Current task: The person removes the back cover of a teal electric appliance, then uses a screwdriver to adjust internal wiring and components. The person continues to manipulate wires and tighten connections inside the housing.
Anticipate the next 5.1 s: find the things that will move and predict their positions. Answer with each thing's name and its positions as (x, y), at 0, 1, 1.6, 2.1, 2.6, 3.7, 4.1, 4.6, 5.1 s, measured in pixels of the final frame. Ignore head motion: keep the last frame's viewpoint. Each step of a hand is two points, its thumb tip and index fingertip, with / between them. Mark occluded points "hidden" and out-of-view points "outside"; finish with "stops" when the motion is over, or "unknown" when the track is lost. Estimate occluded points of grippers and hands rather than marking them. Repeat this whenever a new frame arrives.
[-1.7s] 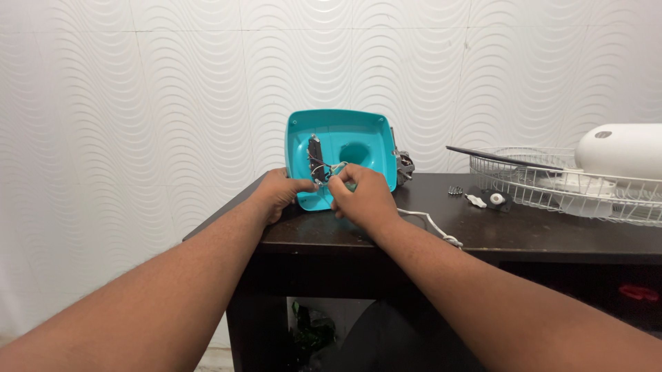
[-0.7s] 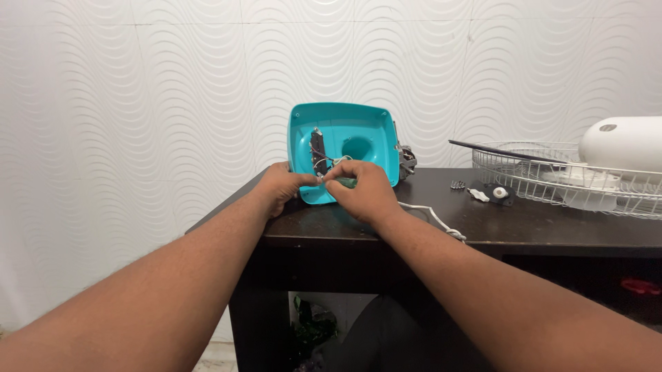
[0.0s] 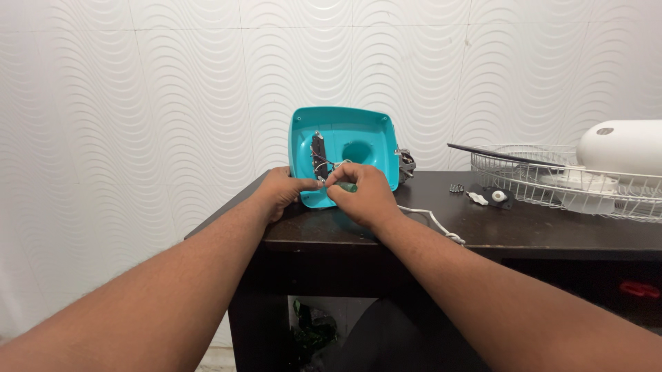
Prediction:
green-handled screwdriver: (348, 187) (351, 182) (325, 202) (326, 214) stops
white power cord: (432, 218) (432, 218) (432, 218) (432, 218) (432, 218) (432, 218) (430, 213) (423, 222) (424, 246)
right hand: (333, 189)/(332, 187) (339, 185)/(332, 180) (339, 206)/(335, 208) (341, 184)/(339, 184) (319, 184)/(326, 181) (348, 166)/(348, 167) (430, 194)/(435, 197) (429, 210)/(438, 202) (403, 220)/(414, 227)

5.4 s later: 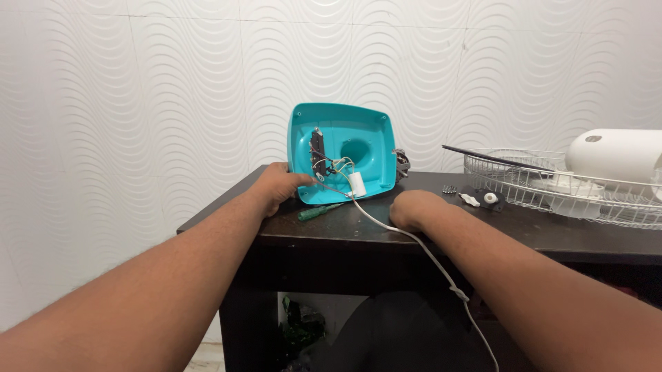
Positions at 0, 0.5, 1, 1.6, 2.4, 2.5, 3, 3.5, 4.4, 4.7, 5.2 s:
teal plastic fan base: (341, 152) (342, 152) (341, 153) (340, 151) (339, 152) (339, 152) (340, 155) (340, 154) (340, 156) (339, 156) (325, 152)
green-handled screwdriver: (322, 210) (322, 210) (322, 210) (322, 210) (322, 210) (322, 210) (307, 216) (319, 208) (343, 173) (354, 165) (381, 145)
left hand: (313, 183)/(310, 181) (313, 182)/(311, 181) (314, 182)/(310, 181) (311, 181)/(309, 179) (302, 178)/(304, 175) (302, 178)/(304, 176) (302, 177)/(305, 175) (302, 180)/(303, 176) (305, 170)/(301, 171) (293, 143)/(272, 150) (276, 163)/(252, 139)
right hand: (398, 215)/(403, 218) (416, 202)/(423, 207) (425, 200)/(431, 204) (425, 196)/(431, 201) (371, 141)/(368, 156) (349, 138)/(346, 156) (306, 207)/(312, 209) (295, 215)/(324, 221) (326, 158)/(335, 178) (336, 144)/(339, 149) (348, 159)/(358, 152)

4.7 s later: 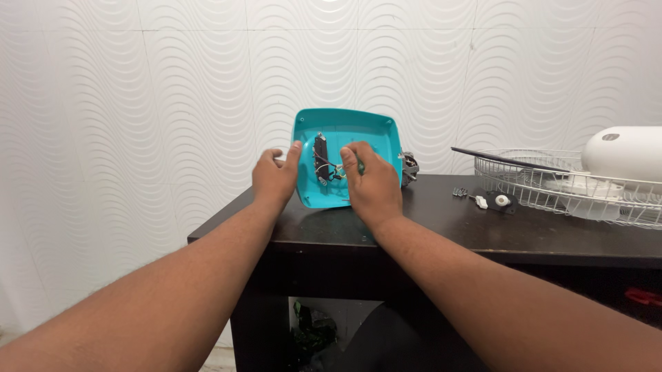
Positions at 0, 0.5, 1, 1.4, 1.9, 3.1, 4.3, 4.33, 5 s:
teal plastic fan base: (346, 157) (332, 154) (316, 146) (325, 146) (326, 149) (338, 152) stops
green-handled screwdriver: (361, 166) (388, 145) (350, 155) (364, 151) (372, 156) (355, 172) (345, 170) stops
left hand: (300, 146)/(280, 154) (284, 166)/(260, 143) (291, 180)/(239, 148) (302, 182)/(264, 136) (285, 166)/(275, 163) (309, 193)/(312, 182) (326, 188)/(324, 182) stops
right hand: (343, 146)/(345, 150) (355, 160)/(366, 152) (317, 196)/(338, 176) (330, 197)/(347, 162) (350, 197)/(354, 166) (340, 156)/(342, 167) (327, 160)/(337, 176) (327, 160)/(337, 177) (329, 155)/(338, 177)

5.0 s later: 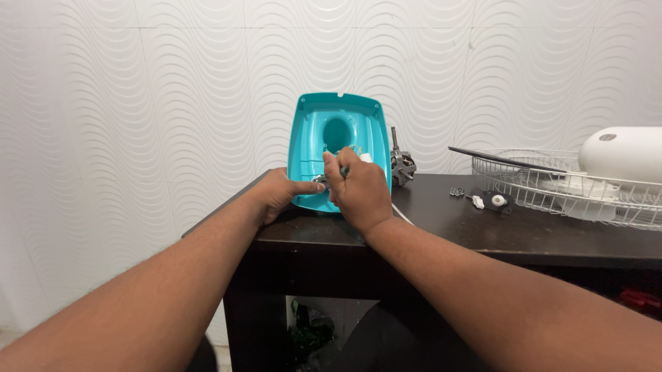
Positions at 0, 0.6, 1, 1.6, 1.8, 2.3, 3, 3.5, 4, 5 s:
green-handled screwdriver: (340, 173) (339, 173) (341, 173) (340, 174) (336, 180) (344, 174) (346, 173) (322, 173) (318, 172) (340, 170)
right hand: (324, 155)/(333, 178) (324, 156)/(334, 175) (332, 159)/(333, 168) (326, 165)/(336, 178) (321, 174)/(324, 173) (335, 168)/(336, 166) (336, 167)/(333, 166) (323, 156)/(327, 176) (319, 165)/(336, 177) (329, 171)/(336, 151)

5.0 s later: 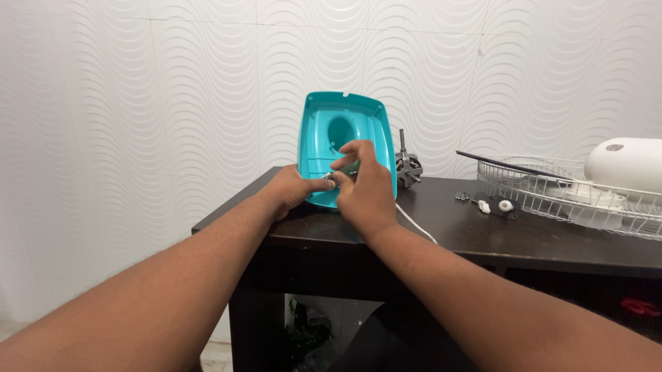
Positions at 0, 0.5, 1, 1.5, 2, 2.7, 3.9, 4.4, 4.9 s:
green-handled screwdriver: (350, 173) (346, 169) (337, 164) (330, 154) (343, 156) stops
right hand: (339, 174)/(347, 154) (339, 161)/(344, 165) (338, 170)/(346, 149) (327, 158)/(329, 125) (340, 155)/(349, 132) (344, 153)/(345, 125) (331, 156)/(346, 135) (333, 151)/(345, 139) (335, 151)/(347, 145)

